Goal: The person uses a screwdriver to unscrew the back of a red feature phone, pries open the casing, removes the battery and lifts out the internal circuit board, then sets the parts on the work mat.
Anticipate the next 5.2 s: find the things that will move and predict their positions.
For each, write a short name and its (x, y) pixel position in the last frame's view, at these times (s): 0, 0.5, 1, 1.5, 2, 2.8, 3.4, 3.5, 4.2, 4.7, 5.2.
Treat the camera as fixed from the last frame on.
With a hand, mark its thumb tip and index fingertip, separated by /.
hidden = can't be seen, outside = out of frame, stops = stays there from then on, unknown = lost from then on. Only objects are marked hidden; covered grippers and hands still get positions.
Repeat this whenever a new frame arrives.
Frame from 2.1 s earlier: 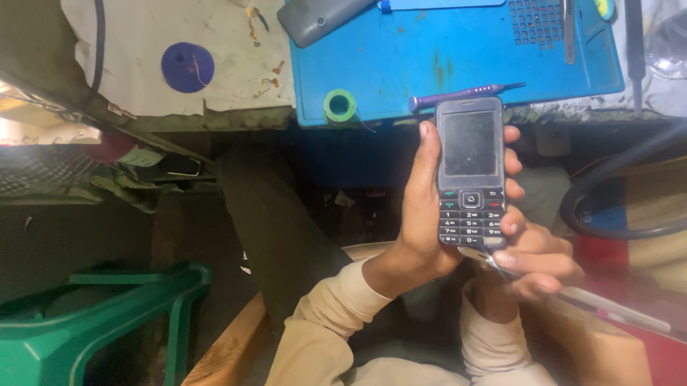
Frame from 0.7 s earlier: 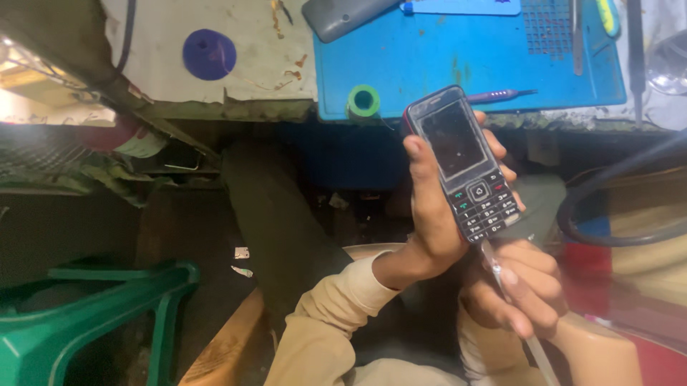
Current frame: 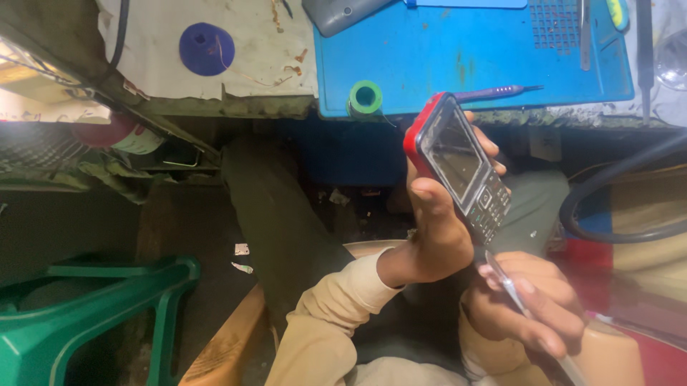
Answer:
red phone housing: (455, 172) (462, 170) (482, 177) (510, 180) (502, 174) (510, 182) (531, 206) (532, 203) (522, 184) (482, 145) (394, 115)
black front cover with keypad: (464, 172) (468, 167) (491, 177) (517, 170) (508, 169) (516, 178) (537, 205) (539, 202) (536, 181) (596, 92) (551, 65)
blue circuit board with screen: hidden hidden hidden hidden hidden hidden hidden hidden hidden (482, 145) (394, 115)
silver craft knife: (534, 320) (529, 318) (522, 310) (538, 281) (606, 293) (582, 303) (571, 308) (549, 317) (599, 250) (677, 231) (600, 158)
left hand: (419, 196)/(461, 123) (415, 165)/(473, 123) (455, 187)/(490, 138) (528, 203)/(481, 143) (496, 195)/(474, 125) (502, 220)/(484, 136) (513, 255)/(504, 165) (511, 249)/(504, 158) (502, 209)/(512, 125) (442, 135)/(483, 83) (347, 92)/(394, 51)
right hand: (551, 341)/(529, 282) (542, 325)/(526, 273) (524, 298)/(515, 264) (535, 260)/(545, 227) (620, 284)/(563, 241) (589, 290)/(536, 251) (560, 291)/(536, 253) (535, 287)/(536, 255) (533, 230)/(579, 186) (664, 164)/(617, 125) (599, 97)/(535, 82)

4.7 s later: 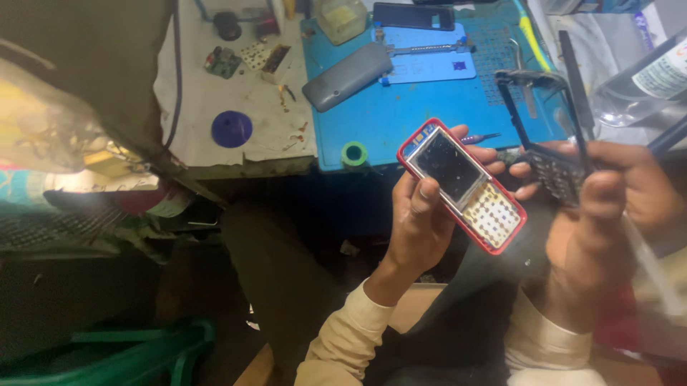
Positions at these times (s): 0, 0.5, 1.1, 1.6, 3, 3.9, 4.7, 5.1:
red phone housing: (463, 187) (386, 168) (384, 187) (387, 193) (288, 187) (259, 196) (335, 188) (401, 193)
black front cover with keypad: (544, 137) (513, 116) (482, 114) (499, 125) (366, 127) (378, 114) (373, 106) (373, 106)
blue circuit board with screen: (463, 187) (386, 168) (385, 185) (387, 193) (290, 187) (260, 196) (335, 188) (402, 193)
silver craft knife: (639, 247) (569, 190) (515, 195) (534, 204) (409, 129) (419, 110) (449, 149) (435, 110)
purple screwdriver: (462, 142) (462, 142) (462, 142) (462, 142) (462, 142) hidden (453, 141) (444, 108)
left hand: (425, 181)/(458, 137) (344, 153)/(381, 118) (415, 183)/(390, 139) (335, 172)/(391, 146) (228, 191)/(277, 131) (191, 210)/(235, 146) (286, 184)/(326, 138) (356, 172)/(416, 153)
right hand: (607, 190)/(571, 161) (554, 140)/(502, 132) (470, 161)/(477, 144) (490, 176)/(502, 138) (382, 143)/(381, 110) (397, 120)/(393, 95) (422, 165)/(425, 146) (407, 123)/(417, 104)

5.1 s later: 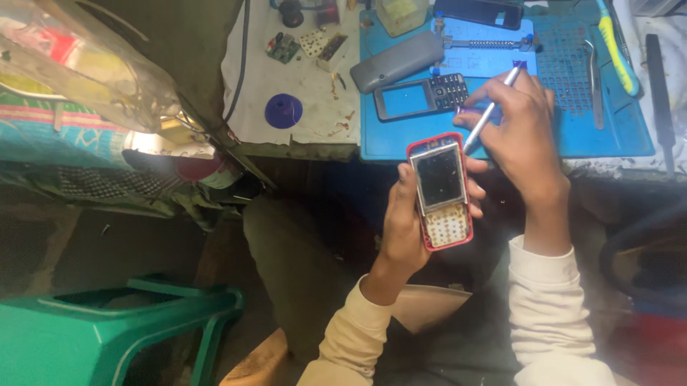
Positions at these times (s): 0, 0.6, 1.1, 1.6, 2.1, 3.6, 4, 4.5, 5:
red phone housing: (440, 192) (438, 190) (447, 197) (448, 203) (427, 192) (474, 216) (482, 225) (482, 227) (491, 228)
blue circuit board with screen: (441, 192) (440, 190) (450, 199) (450, 203) (434, 197) (472, 228) (476, 237) (476, 241) (483, 255)
silver craft knife: (489, 110) (573, 198) (531, 227) (556, 252) (561, 227) (608, 249) (620, 234) (630, 197) (601, 312)
purple screwdriver: (499, 109) (505, 130) stops
left hand: (397, 165)/(462, 153) (403, 170)/(460, 157) (408, 180)/(463, 163) (400, 182)/(467, 162) (393, 200)/(436, 148) (433, 195)/(501, 199) (453, 200)/(506, 200) (456, 197)/(506, 207) (475, 230)/(512, 221)
right hand: (457, 121)/(470, 103) (493, 180)/(521, 150) (451, 218)/(474, 189) (534, 238)/(563, 222) (544, 222)/(563, 186) (542, 228)/(547, 218) (555, 219)/(553, 207) (569, 209)/(545, 213) (543, 293)/(547, 273)

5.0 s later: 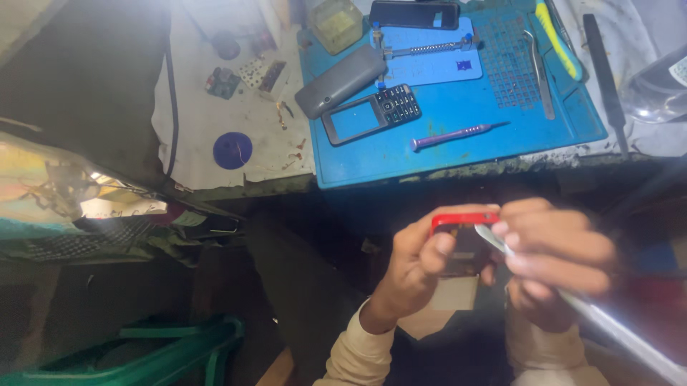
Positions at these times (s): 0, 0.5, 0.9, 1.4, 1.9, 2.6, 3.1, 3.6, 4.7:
red phone housing: (464, 232) (497, 328) (496, 324) (482, 265) (477, 268) (481, 253) (467, 231) (482, 233) (415, 218)
blue circuit board with screen: (459, 261) (464, 268) (469, 274) (475, 283) (473, 289) (476, 271) (464, 246) (477, 250) (427, 215)
silver craft knife: (580, 306) (552, 368) (550, 367) (592, 300) (597, 304) (583, 142) (586, 153) (588, 134) (483, 243)
left hand: (447, 238)/(484, 220) (492, 359)/(520, 301) (498, 352)/(521, 294) (452, 270)/(505, 247) (448, 266)/(499, 242) (445, 214)/(507, 239) (431, 192)/(497, 210) (451, 197)/(501, 217) (366, 201)/(416, 155)
right hand: (522, 294)/(523, 270) (549, 358)/(588, 356) (527, 338)/(574, 347) (531, 315)/(546, 264) (536, 305)/(559, 269) (554, 171)/(524, 194) (554, 158)/(530, 170) (552, 147)/(531, 172) (424, 254)/(447, 190)

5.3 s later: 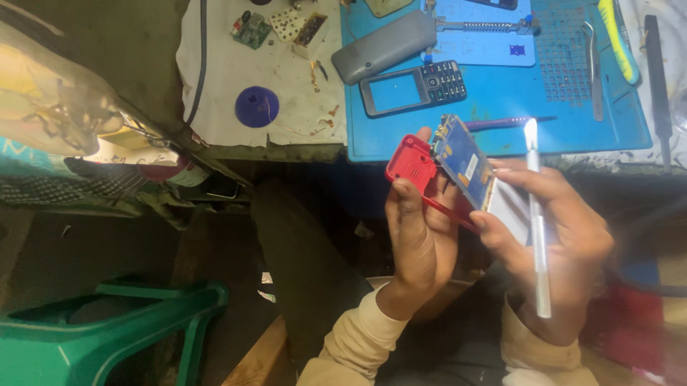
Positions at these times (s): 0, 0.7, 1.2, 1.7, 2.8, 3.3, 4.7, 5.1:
red phone housing: (432, 184) (427, 196) (437, 179) (462, 201) (358, 71) (330, 78) stops
blue circuit board with screen: (477, 177) (477, 157) (474, 163) (608, 172) (582, 134) (579, 121) (532, 111) (510, 111)
silver craft knife: (537, 219) (538, 205) (540, 202) (637, 276) (634, 180) (618, 162) (529, 178) (532, 148)
purple screwdriver: (505, 123) (505, 123) (505, 123) (505, 123) (505, 123) (481, 102) (465, 95) (441, 105)
left hand: (395, 186)/(426, 134) (402, 218)/(383, 138) (489, 219)/(406, 129) (483, 244)/(449, 140) (344, 83)/(300, 27) (432, 120)/(430, 110) (454, 156)/(459, 110) (401, 129)/(410, 96)
right hand: (469, 211)/(501, 173) (500, 218)/(505, 174) (505, 212)/(512, 177) (633, 238)/(579, 172) (609, 129)/(602, 123) (588, 117)/(600, 100) (497, 161)/(514, 139) (489, 148)/(512, 116)

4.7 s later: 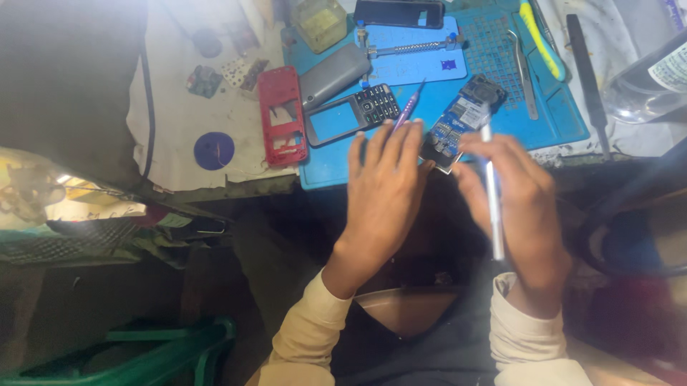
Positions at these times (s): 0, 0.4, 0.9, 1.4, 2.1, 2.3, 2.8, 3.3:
red phone housing: (282, 116) (282, 116) (282, 116) (282, 116) (274, 107) (280, 99) (333, 57) outside
black front cover with keypad: (352, 116) (352, 114) (337, 121) (329, 118) (274, 107) (275, 96) (325, 47) outside
blue circuit board with screen: (464, 122) (454, 122) (441, 122) stops
silver craft knife: (491, 180) (493, 150) (515, 139) (512, 137) (499, 138) (499, 139) (555, 139) (584, 151)
purple screwdriver: (406, 114) (385, 126) (349, 120) (340, 110) (233, 78) (257, 91) (303, 58) outside
left hand: (420, 167)/(415, 124) (367, 148)/(368, 117) (334, 146)/(336, 122) (330, 133)/(326, 109) (255, 120)/(246, 85) (304, 125)/(265, 92) (323, 99)/(316, 62) (483, 10)/outside
right hand: (459, 167)/(469, 145) (455, 155)/(468, 122) (483, 129)/(495, 112) (484, 125)/(494, 111) (473, 121)/(482, 113) (473, 124)/(483, 114) (528, 113)/(537, 105) (551, 120)/(566, 108)

